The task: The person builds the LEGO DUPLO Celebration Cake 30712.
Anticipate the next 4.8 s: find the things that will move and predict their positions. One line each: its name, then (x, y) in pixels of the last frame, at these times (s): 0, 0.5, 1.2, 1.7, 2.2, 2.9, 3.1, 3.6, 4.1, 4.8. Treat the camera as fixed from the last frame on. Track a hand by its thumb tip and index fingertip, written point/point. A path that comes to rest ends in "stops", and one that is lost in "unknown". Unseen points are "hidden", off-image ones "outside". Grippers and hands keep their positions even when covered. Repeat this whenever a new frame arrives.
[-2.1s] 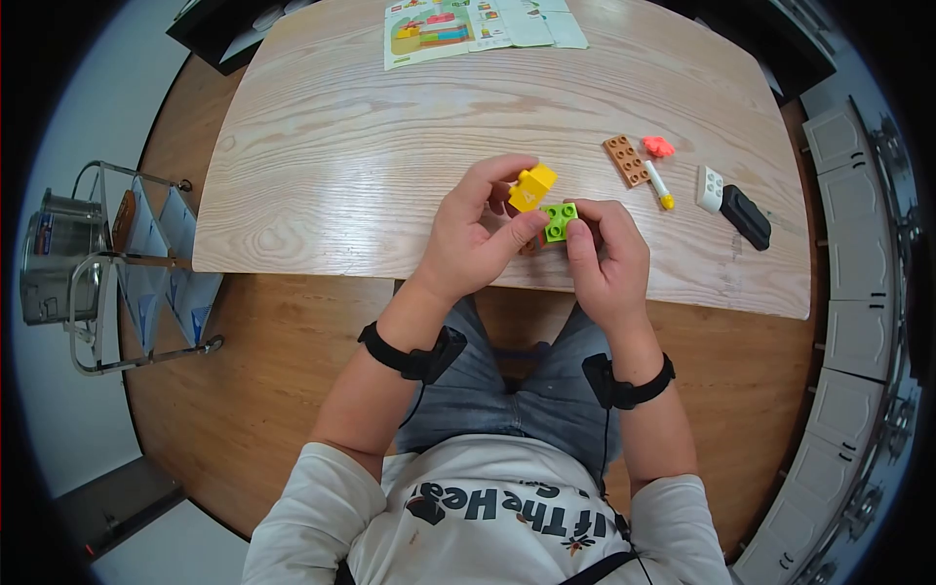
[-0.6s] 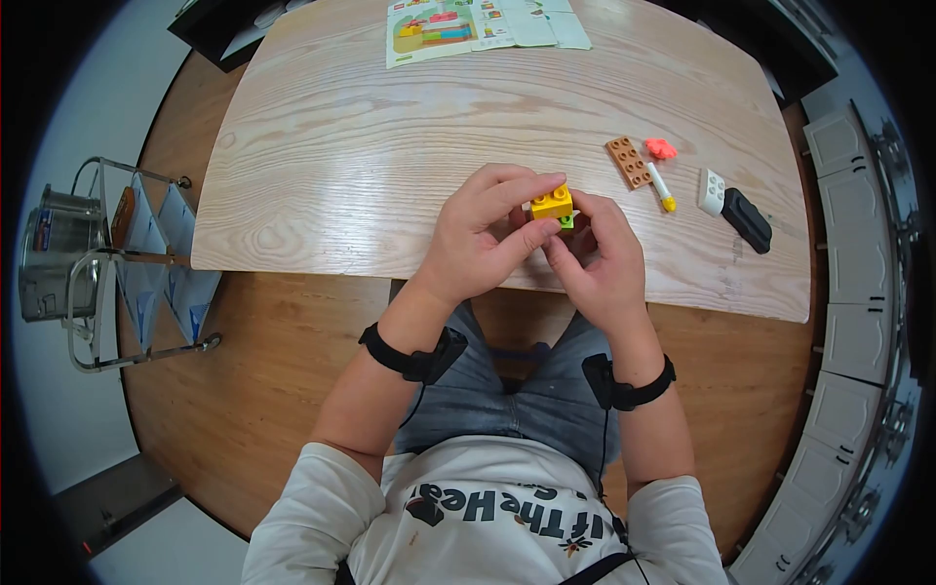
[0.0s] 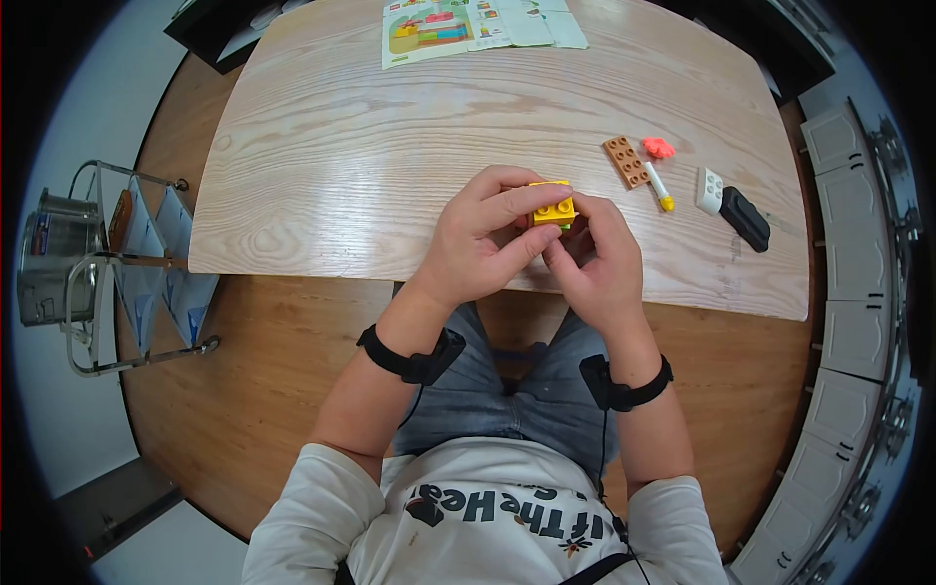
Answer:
left hand: (543, 233)/(561, 192) (538, 232)/(558, 194) (540, 235)/(562, 196) (538, 232)/(560, 192) (537, 232)/(558, 192) (541, 231)/(562, 191) (540, 222)/(563, 186) (534, 219)/(562, 191) (539, 228)/(564, 185) (550, 233)/(545, 170)
right hand: (541, 239)/(559, 191) (541, 240)/(559, 195) (543, 240)/(559, 196) (541, 240)/(558, 192) (541, 241)/(558, 194) (541, 239)/(560, 196) (550, 234)/(562, 194) (552, 238)/(566, 186) (548, 240)/(564, 183) (589, 226)/(598, 169)

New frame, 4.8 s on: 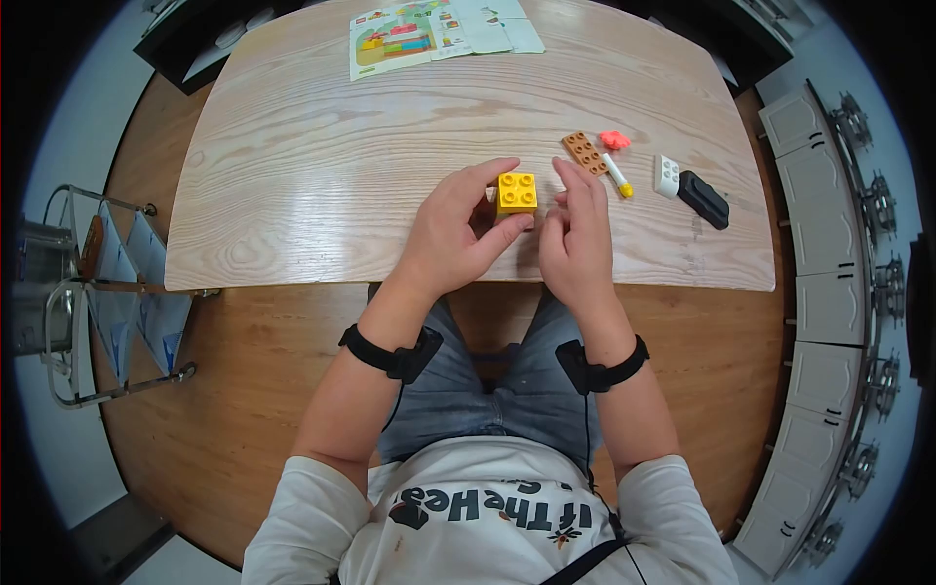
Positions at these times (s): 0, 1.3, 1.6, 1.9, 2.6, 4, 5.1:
yellow square brick: (516, 193) (508, 181) (498, 172) (496, 170) (513, 185) (512, 186) (501, 178)
brown 2x4 plate: (584, 152) (545, 183) (540, 181) (539, 195) (552, 195) hidden (546, 199)
white toy candle with yellow flame: (617, 174) (617, 174) (617, 174) (617, 174) (592, 169) (527, 155) (510, 154)
left hand: (517, 224)/(510, 165) (509, 207)/(498, 153) (500, 195)/(488, 143) (495, 191)/(486, 144) (513, 210)/(506, 165) (524, 214)/(511, 171) (508, 200)/(493, 157)
right hand: (554, 215)/(558, 161) (540, 204)/(549, 174) (550, 204)/(548, 182) (562, 212)/(559, 186) (597, 188)/(605, 170) (526, 161)/(526, 127) (552, 212)/(560, 179)

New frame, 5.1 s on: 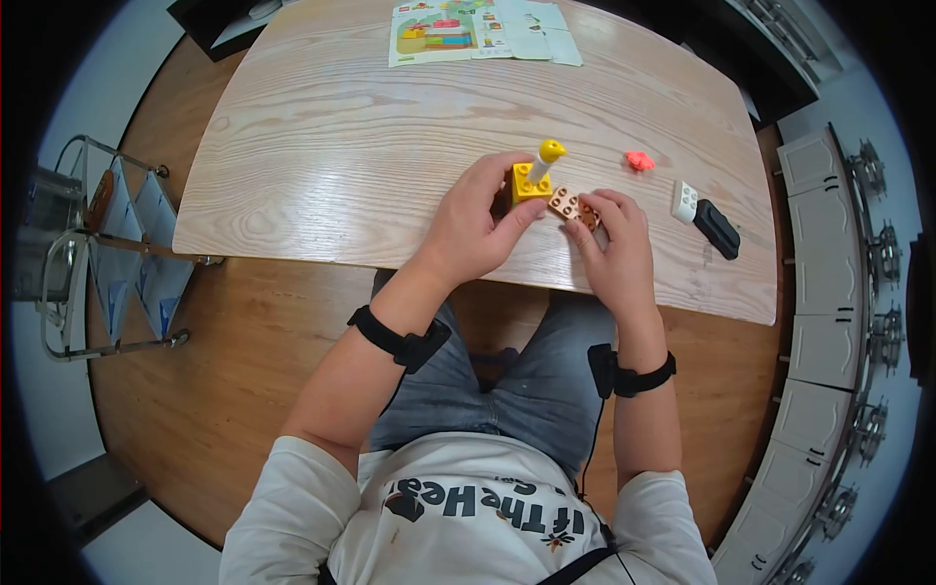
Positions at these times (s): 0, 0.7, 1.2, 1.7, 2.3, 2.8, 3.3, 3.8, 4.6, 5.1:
white curved brick: (683, 200) (683, 200) (675, 188) (663, 198) (649, 197) (664, 207) (595, 206) (590, 212) (580, 214) (576, 216)
coral flower piece: (639, 161) (639, 161) (639, 161) (639, 161) (639, 165) (638, 181) stops
right hand: (574, 223)/(585, 192) (583, 220)/(598, 183) (646, 210)/(666, 189) (647, 211)/(661, 186) (629, 194)/(644, 162) (653, 217)/(676, 197) (613, 226)/(610, 197) (609, 230)/(604, 202) (596, 231)/(589, 211) (590, 235)/(584, 215)

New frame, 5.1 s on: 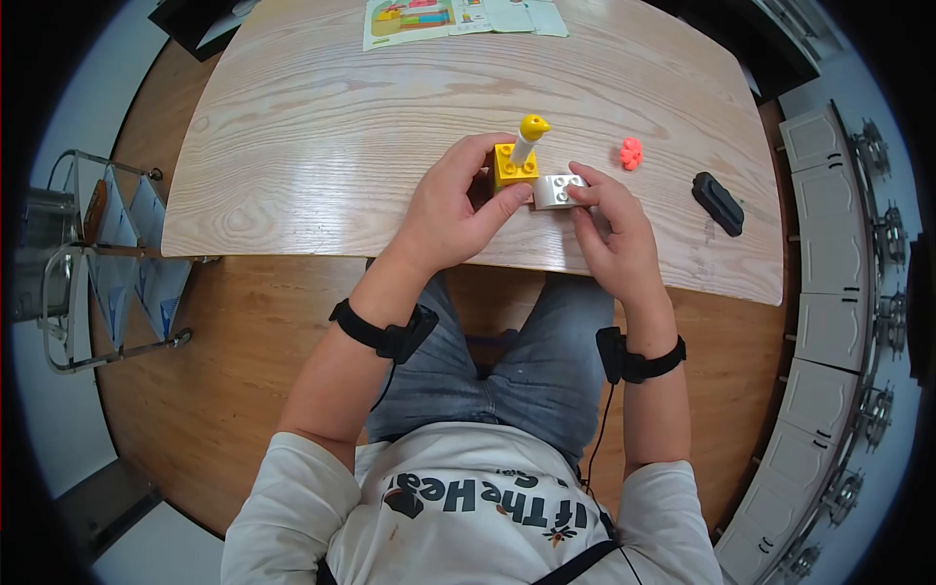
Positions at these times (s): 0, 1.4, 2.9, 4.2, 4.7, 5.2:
coral flower piece: (630, 152) (630, 152) (630, 152) (628, 170) (579, 173) (576, 176)
right hand: (580, 212)/(572, 190) (574, 210)/(575, 165) (576, 210)/(577, 167) (619, 179)/(632, 155) (565, 189)/(579, 160) (565, 192)/(576, 161)

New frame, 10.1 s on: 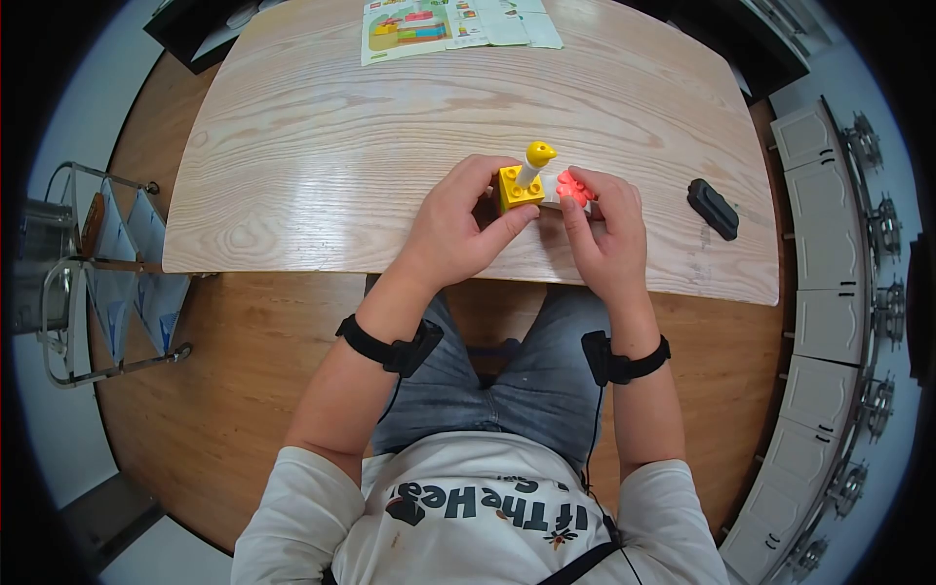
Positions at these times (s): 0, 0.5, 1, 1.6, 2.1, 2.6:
white toy candle with yellow flame: (535, 163) (535, 164) (534, 163) (534, 164) (515, 166) (504, 156)

